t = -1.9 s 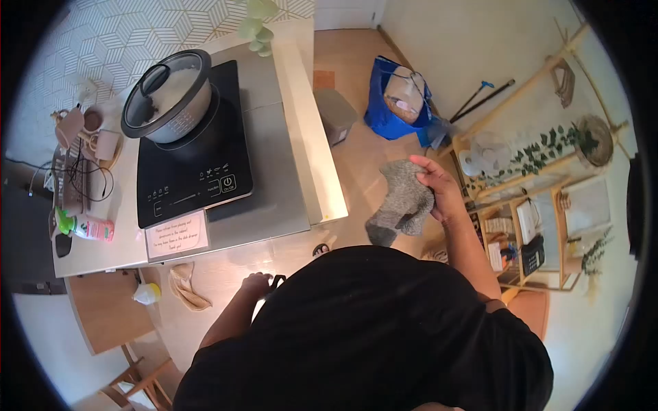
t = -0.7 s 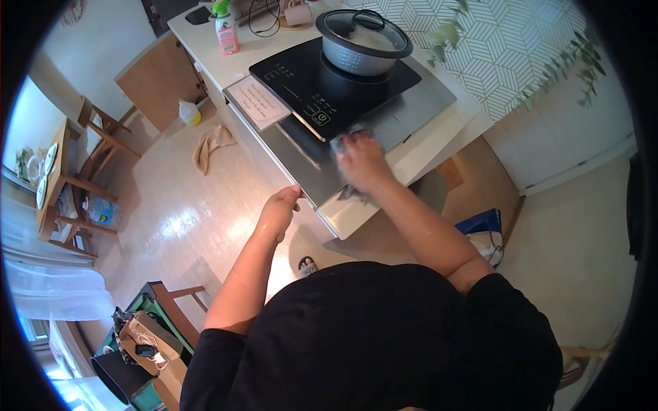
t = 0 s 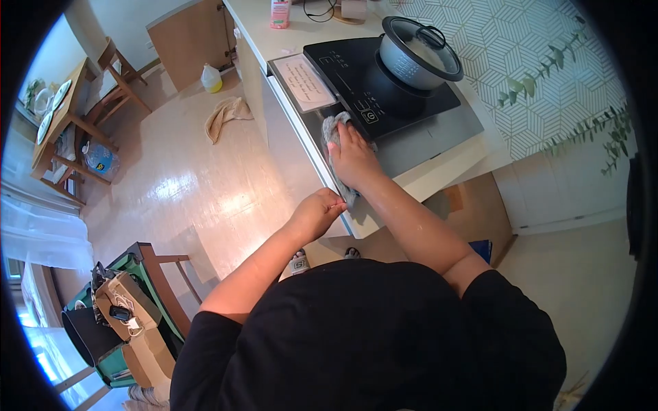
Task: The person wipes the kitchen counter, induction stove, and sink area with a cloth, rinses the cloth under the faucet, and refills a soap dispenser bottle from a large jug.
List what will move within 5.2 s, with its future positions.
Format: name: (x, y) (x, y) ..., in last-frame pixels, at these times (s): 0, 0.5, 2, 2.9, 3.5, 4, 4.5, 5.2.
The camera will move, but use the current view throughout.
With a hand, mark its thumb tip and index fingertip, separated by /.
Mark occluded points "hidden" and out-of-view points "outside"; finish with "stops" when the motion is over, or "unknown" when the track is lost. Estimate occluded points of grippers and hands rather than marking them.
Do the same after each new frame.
gray cleaning cloth: (335, 139) (319, 118) (330, 155) (383, 161) (471, 122) (413, 136) (466, 123) (440, 79)
left hand: (344, 207)/(339, 209) (346, 206)/(340, 207) (341, 213)/(341, 206) (342, 203)/(338, 205) (342, 192)/(325, 182) (341, 193)/(326, 182) (339, 193)/(320, 171) (318, 201)/(309, 195)
right hand: (330, 145)/(341, 124) (314, 130)/(325, 108) (324, 162)/(310, 144) (349, 200)/(334, 177) (457, 130)/(446, 121) (408, 165)/(394, 154) (455, 126)/(450, 112) (425, 77)/(418, 64)

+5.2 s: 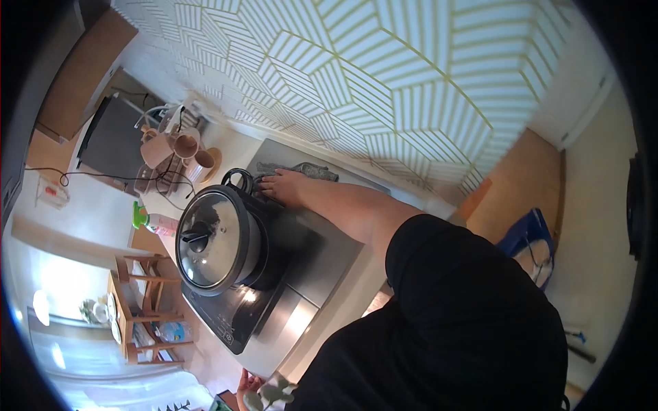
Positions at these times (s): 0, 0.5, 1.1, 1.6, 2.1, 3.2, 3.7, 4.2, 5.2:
gray cleaning cloth: (298, 172) (274, 152) (343, 180) (379, 202) (466, 126) hidden (372, 124) hidden outside
right hand: (274, 202)/(261, 191) (250, 163)/(250, 151) (316, 190)/(312, 170) (364, 212)/(360, 193) (493, 49)/outside unknown

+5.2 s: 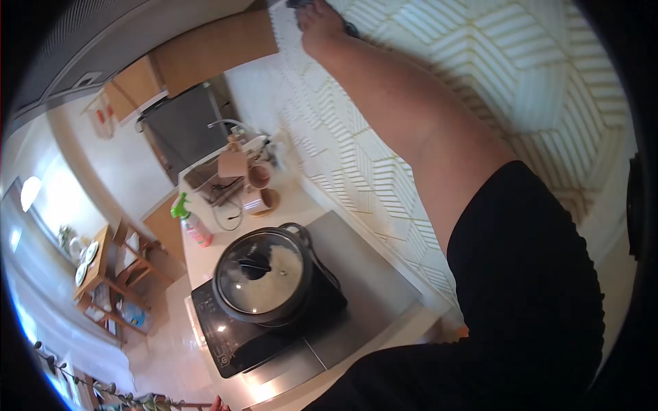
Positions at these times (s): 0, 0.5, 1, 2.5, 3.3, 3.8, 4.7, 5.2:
gray cleaning cloth: (321, 14) (305, 156) (334, 198) (361, 363) outside outside outside outside
left hand: (223, 406)/(216, 397) (224, 410)/(219, 402) (226, 406)/(220, 400) (228, 403)/(224, 396) outside outside outside outside
right hand: (305, 33)/(301, 21) (312, 173)/(309, 160) (341, 211)/(341, 200) (347, 372)/(358, 363) outside outside outside outside

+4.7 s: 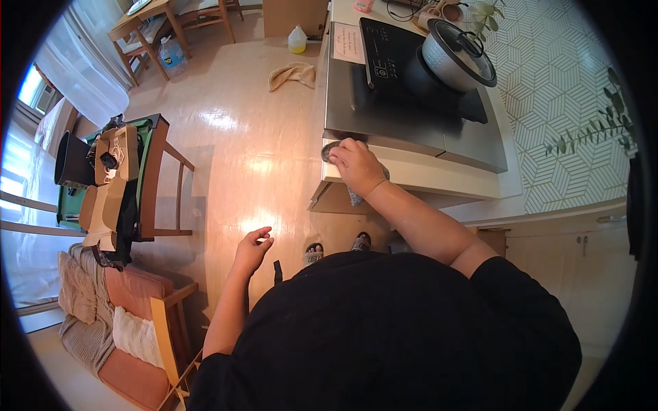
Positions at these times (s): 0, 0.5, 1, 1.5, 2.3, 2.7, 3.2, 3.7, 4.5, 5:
gray cleaning cloth: (339, 159) (336, 244) (363, 204) (489, 141) (477, 142) (479, 141) (488, 138) (487, 153) (495, 81) hidden
rice pot with glass lid: (458, 55) (458, 55) (458, 55) (458, 55) (470, 58) (457, 47) (158, 77) (109, 139) (115, 146) (115, 146)
left hand: (273, 240)/(269, 229) (266, 230)/(265, 223) (335, 214)/(333, 194) (405, 96)/(381, 69) (455, 49)/(444, 48) (427, 41)/(420, 40) (132, 121)/(137, 119) (115, 154)/(105, 157) (274, 78)/(281, 69) (389, 93)/(377, 59)
right hand: (333, 160)/(333, 157) (320, 234)/(311, 223) (365, 174)/(353, 169) (512, 130)/(513, 124) (484, 153)/(487, 137) (489, 153)/(492, 138) (497, 145)/(504, 141) (511, 141)/(500, 157) (490, 75)/(492, 81) (461, 87)/(465, 82)

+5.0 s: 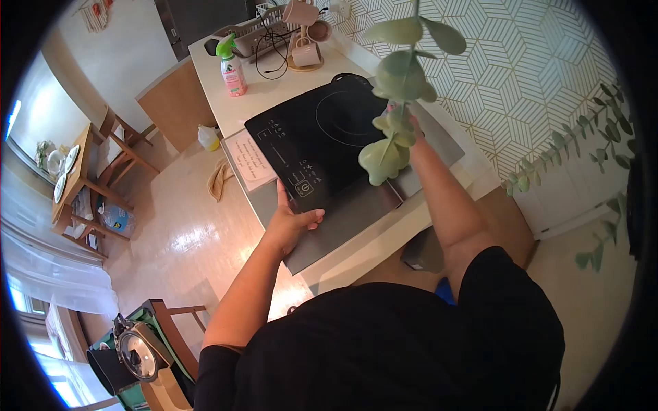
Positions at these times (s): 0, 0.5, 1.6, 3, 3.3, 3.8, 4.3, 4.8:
gray cleaning cloth: hidden hidden (257, 158) hidden (298, 177) (357, 84) (398, 120) (432, 125)
black induction cooktop: (321, 139) (340, 132) (341, 133) (333, 140) (342, 134) (342, 141) (338, 142) (366, 134)
left hand: (320, 215)/(287, 175) (328, 209)/(315, 193) (329, 210)/(291, 181) (332, 210)/(308, 191) (333, 209)/(310, 193) (337, 206)/(310, 190) (339, 206)/(307, 186) (372, 191)/(332, 169)
right hand: (378, 121)/(378, 109) (342, 146)/(339, 132) (281, 170)/(264, 160) (346, 83)/(347, 81) (309, 185)/(297, 166) (355, 91)/(356, 80) (392, 108)/(397, 100) (424, 114)/(428, 105)

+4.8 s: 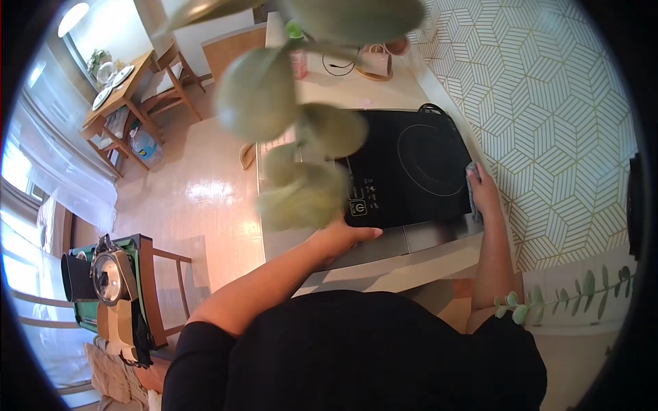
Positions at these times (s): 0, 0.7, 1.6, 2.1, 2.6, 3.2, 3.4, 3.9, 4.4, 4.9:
gray cleaning cloth: (473, 185) (478, 229) (343, 210) (342, 177) (326, 122) (330, 104) (328, 102) (304, 89) (300, 91) (331, 107)
black induction cooktop: (403, 167) (420, 166) stops
pink spray bottle with green nozzle: (298, 57) (298, 57) (298, 57) (298, 57) (298, 57) (298, 57) (298, 48) (288, 32) (288, 23) (288, 23)
left hand: (379, 233)/(350, 192) (363, 228)/(346, 186) (229, 247)/(234, 222) (224, 185)/(233, 168) (228, 128)/(237, 119) (274, 65)/(284, 39) (288, 62)/(299, 40) (283, 48)/(289, 36) (270, 52)/(276, 45) (280, 58)/(288, 54)
right hand: (470, 171)/(478, 162) (493, 213)/(499, 204) (330, 219)/(353, 208) (331, 183)/(353, 179) (316, 133)/(334, 124) (318, 108)/(335, 105) (314, 110)/(332, 102) (304, 87)/(318, 84) (288, 90)/(305, 92) (326, 99)/(336, 111)

